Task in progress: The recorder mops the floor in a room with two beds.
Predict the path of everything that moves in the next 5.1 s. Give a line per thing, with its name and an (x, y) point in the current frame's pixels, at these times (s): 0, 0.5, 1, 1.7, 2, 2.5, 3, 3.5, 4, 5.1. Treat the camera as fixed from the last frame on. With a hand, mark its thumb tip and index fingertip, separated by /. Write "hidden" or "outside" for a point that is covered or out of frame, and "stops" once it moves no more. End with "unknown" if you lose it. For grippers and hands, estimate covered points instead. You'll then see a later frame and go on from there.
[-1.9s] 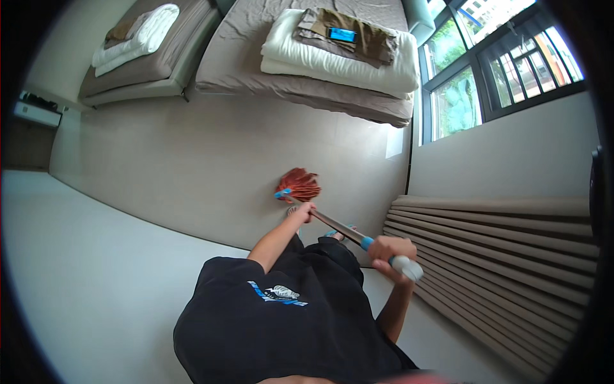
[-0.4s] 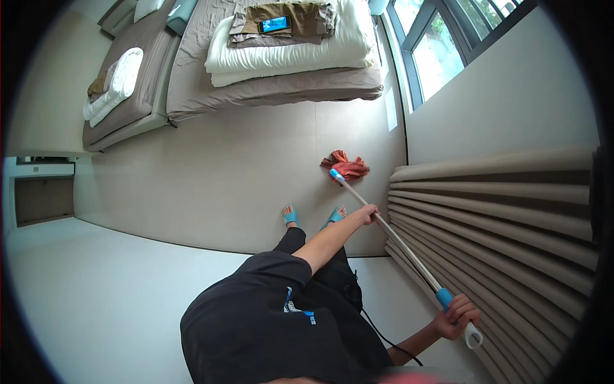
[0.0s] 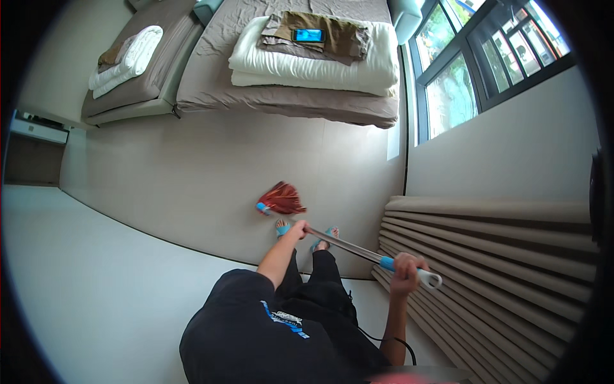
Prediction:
red string mop with metal handle: (331, 240) (232, 250) (284, 243) (296, 234) (248, 218) (200, 198) (168, 129) (145, 143) (123, 193) (91, 141)
left hand: (304, 226)/(301, 226) (220, 237)/(220, 240) (289, 219)/(290, 222) (314, 208)/(309, 211) (255, 205)/(251, 210) (212, 206)/(209, 208) (197, 135)/(191, 138) (175, 141)/(172, 144) (152, 200)/(151, 203) (122, 135)/(120, 139)
right hand: (414, 264)/(412, 273) (268, 262)/(274, 270) (297, 304)/(302, 312) (270, 316)/(282, 325) (240, 237)/(252, 246) (159, 174)/(164, 177) (118, 131)/(122, 127) (95, 150)/(96, 148) (81, 182)/(82, 178) (53, 159)/(55, 154)

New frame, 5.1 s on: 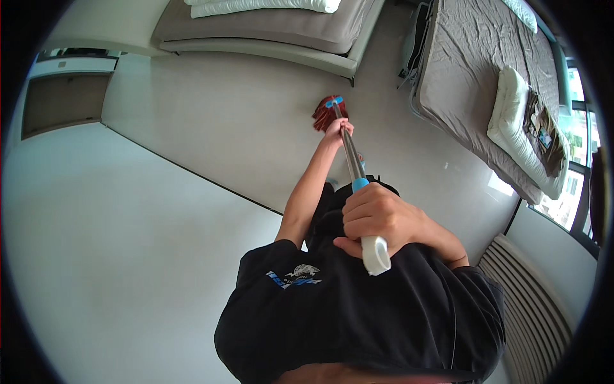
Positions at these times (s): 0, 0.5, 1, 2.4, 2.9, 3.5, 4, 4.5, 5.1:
red string mop with metal handle: (347, 142) (254, 138) (213, 174) (181, 117) (234, 168) (301, 261) (385, 286) (408, 273) (482, 268)
left hand: (345, 117)/(340, 122) (284, 119)/(279, 124) (244, 172)/(242, 173) (220, 100)/(214, 101) (271, 141)/(268, 145) (336, 244)/(334, 243) (345, 296)/(356, 297) (414, 326)/(418, 315) (501, 312)/(504, 300)
right hand: (341, 243)/(359, 235) (195, 217)/(206, 201) (165, 184)/(166, 173) (119, 151)/(126, 151) (174, 224)/(178, 235) (227, 274)/(226, 287) (362, 306)/(366, 307) (388, 268)/(386, 262) (462, 252)/(459, 253)

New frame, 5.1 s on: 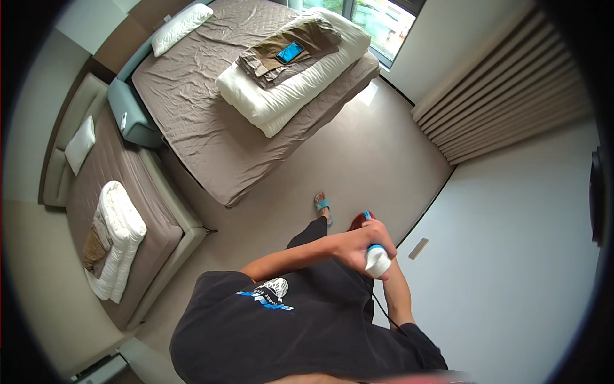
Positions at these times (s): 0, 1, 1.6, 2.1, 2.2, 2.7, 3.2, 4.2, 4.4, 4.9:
red string mop with metal handle: (370, 227) (383, 172) (434, 181) (414, 164) (410, 160) (396, 155) (429, 170) (357, 262) (339, 277) (288, 273)
left hand: (385, 277)/(373, 263) (428, 213)/(422, 223) (460, 146)/(452, 155) (457, 166)/(449, 168) (455, 176)/(449, 171) (435, 188)/(430, 183) (465, 139)/(463, 141) (406, 334)/(405, 329) (394, 340)/(390, 341) (291, 331)/(290, 333)
right hand: (372, 217)/(371, 222) (359, 164)/(362, 166) (428, 193)/(429, 194) (396, 162)/(399, 163) (388, 154)/(390, 155) (369, 149)/(372, 150) (419, 179)/(419, 181) (334, 235)/(337, 236) (318, 249)/(319, 247) (288, 246)/(291, 244)

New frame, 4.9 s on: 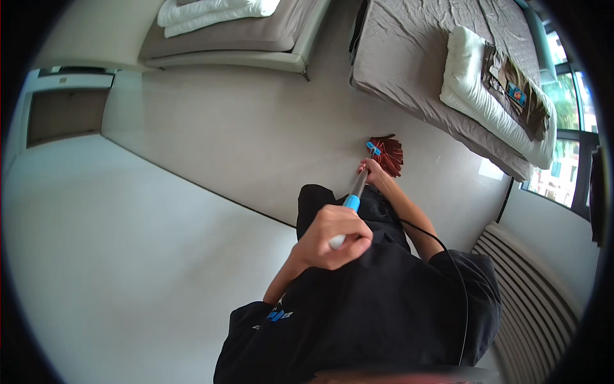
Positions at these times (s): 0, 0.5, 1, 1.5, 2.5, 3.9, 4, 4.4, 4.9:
red string mop with metal handle: (361, 181) (299, 131) (297, 125) (332, 197) (405, 194) (476, 229) (480, 231) (496, 251) (490, 267)
left hand: (365, 240)/(361, 241) (204, 135)/(214, 136) (229, 135)/(232, 134) (314, 305)/(318, 304) (395, 342)/(391, 337) (525, 292)/(521, 288) (523, 294)/(519, 290) (465, 255)/(466, 261) (469, 235)/(471, 238)
right hand: (360, 161)/(364, 163) (325, 133)/(328, 134) (318, 124)/(317, 128) (344, 181)/(344, 175) (401, 193)/(403, 193) (468, 236)/(474, 236) (473, 235)/(476, 236) (498, 251)/(497, 255) (511, 300)/(511, 300)

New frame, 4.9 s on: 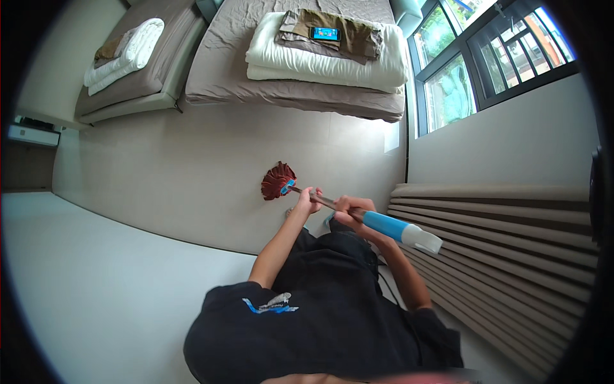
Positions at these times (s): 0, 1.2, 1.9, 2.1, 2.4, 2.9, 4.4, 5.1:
red string mop with metal handle: (326, 202) (399, 169) (271, 129) (269, 142) (309, 174) (387, 206) (221, 186) (332, 182)
left hand: (311, 187)/(316, 190) (396, 170)/(388, 175) (271, 132)/(274, 138) (254, 146)/(257, 149) (288, 167)/(284, 172) (372, 189)/(367, 193) (219, 192)/(216, 194) (309, 177)/(310, 179)
right hand: (334, 216)/(347, 220) (415, 180)/(425, 190) (303, 119)/(314, 132) (316, 123)/(322, 135) (360, 165)/(363, 178) (422, 223)/(421, 234) (214, 169)/(220, 172) (388, 172)/(389, 179)

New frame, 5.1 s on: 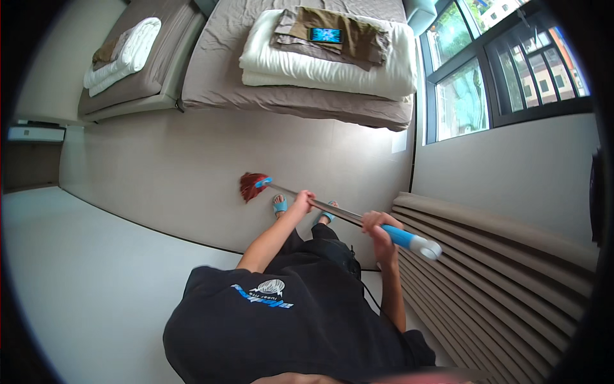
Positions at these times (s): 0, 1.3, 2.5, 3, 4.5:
red string mop with metal handle: (327, 207) (262, 193) (227, 240) (232, 214) (230, 207)
left hand: (310, 190)/(311, 193) (257, 189)/(256, 192) (224, 230)/(225, 228) (238, 205)/(239, 207) (230, 198)/(229, 200)
right hand: (374, 228)/(375, 233) (288, 180)/(295, 192) (352, 266)/(348, 259) (400, 212)/(401, 206) (350, 244)/(347, 238)

